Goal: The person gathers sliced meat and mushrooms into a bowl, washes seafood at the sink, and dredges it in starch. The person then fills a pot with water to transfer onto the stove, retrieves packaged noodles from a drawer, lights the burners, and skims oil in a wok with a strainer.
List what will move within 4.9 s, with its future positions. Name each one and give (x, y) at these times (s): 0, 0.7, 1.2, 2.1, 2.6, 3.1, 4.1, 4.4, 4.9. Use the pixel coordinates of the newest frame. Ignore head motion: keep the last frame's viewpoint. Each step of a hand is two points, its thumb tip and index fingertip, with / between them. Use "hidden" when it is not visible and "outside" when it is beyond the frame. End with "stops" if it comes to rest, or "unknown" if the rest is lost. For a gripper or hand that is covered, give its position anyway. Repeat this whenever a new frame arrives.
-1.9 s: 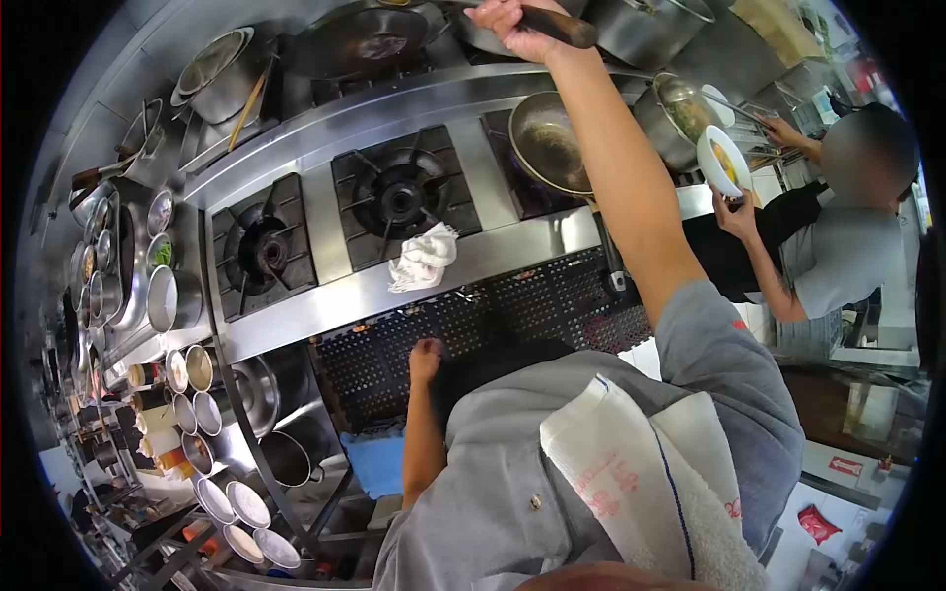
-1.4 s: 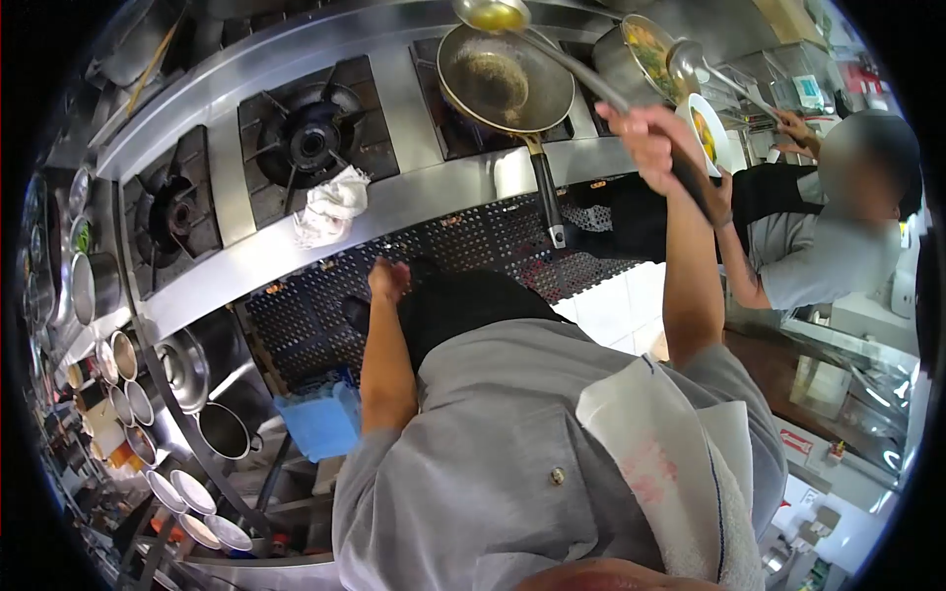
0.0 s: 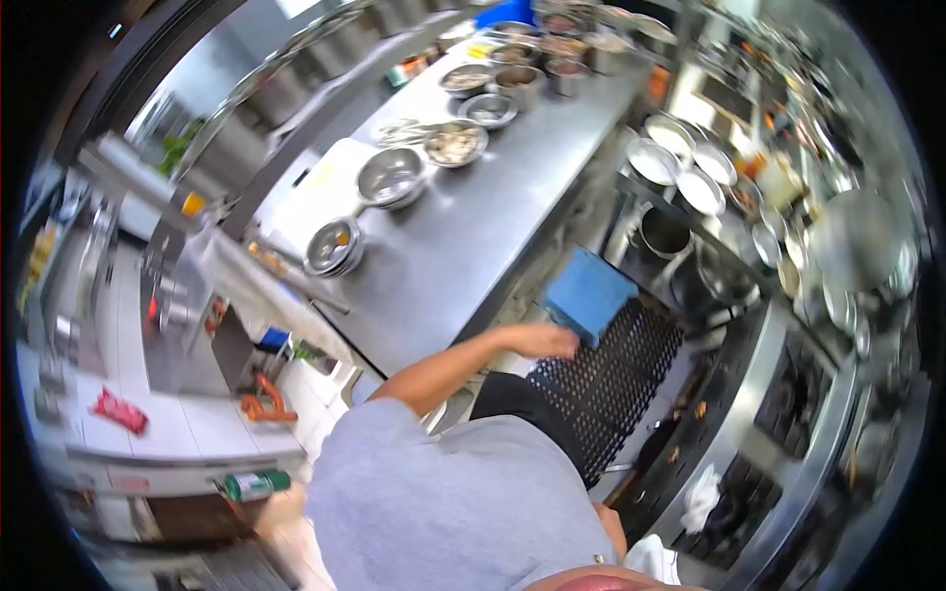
yellow long-nosed gas lighter: (192, 204) (161, 293) (693, 297) (793, 548) (788, 541) (667, 301) (190, 213) (199, 208) hidden
left hand: (559, 360)/(561, 348) (167, 257)/(173, 245) (662, 334)/(669, 325) (711, 382)/(703, 374) (683, 370)/(678, 364) (671, 339)/(671, 322) (180, 208)/(178, 193) (195, 298)/(200, 288) (547, 197)/(550, 202)
right hand: (590, 511)/(594, 500) (590, 390)/(600, 367) (674, 337)/(722, 313) (786, 551)/(784, 554) (778, 539)/(776, 539) (660, 372)/(680, 344) (546, 398)/(557, 386) (568, 409)/(580, 399) (596, 513)/(609, 505)

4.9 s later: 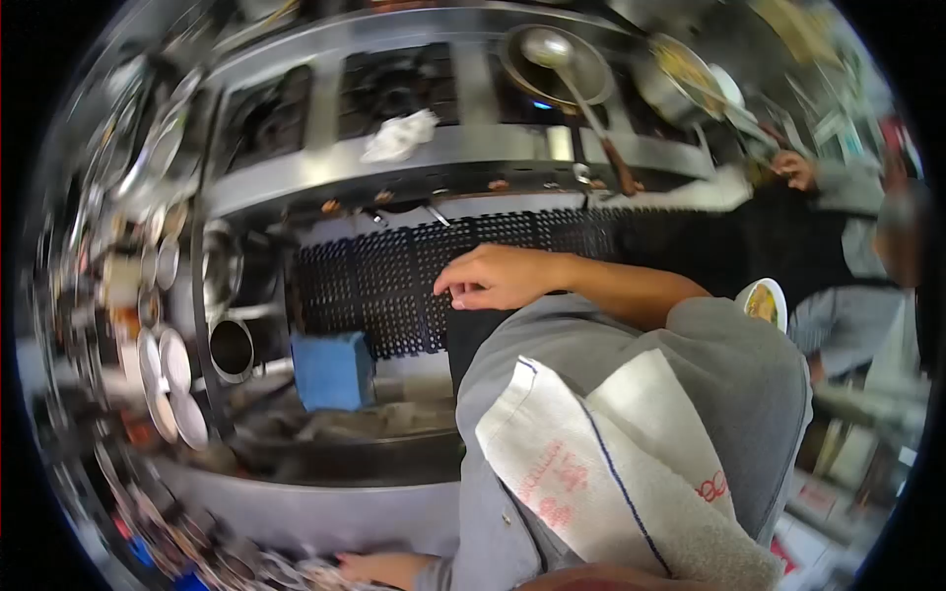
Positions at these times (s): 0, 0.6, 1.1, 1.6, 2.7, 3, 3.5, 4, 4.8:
steel ladle with wooden handle: (576, 93) (572, 100) (570, 103) (559, 42) stops
steel bowl of sliced mushrooms: (322, 573) (328, 559) (281, 441) (319, 187) (326, 155) stops
left hand: (284, 488)/(286, 479) (257, 445)/(256, 436) (317, 473)/(311, 451) (320, 227)/(321, 224) (261, 289)/(264, 294) (257, 254)/(259, 257) (300, 305)/(304, 310) (300, 277)/(305, 283) (302, 288)/(307, 294)
right hand: (463, 304)/(448, 292) (616, 121)/(593, 144) (595, 145)/(579, 148) (616, 85)/(615, 82) outside outside outside outside outside

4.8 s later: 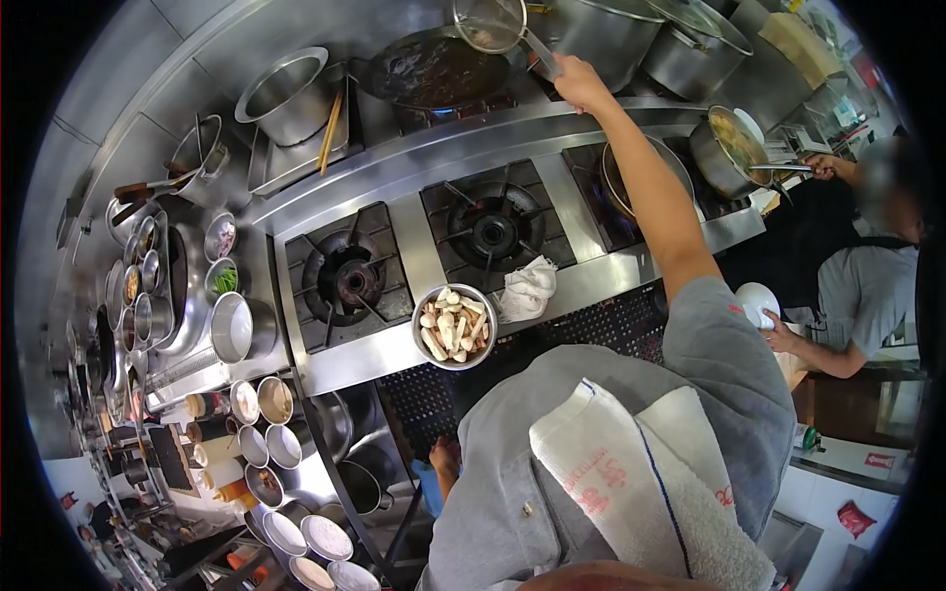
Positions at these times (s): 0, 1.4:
mesh strainer with handle: (495, 24) (429, 75)
right hand: (557, 81)/(553, 58) (504, 110)/(497, 104)

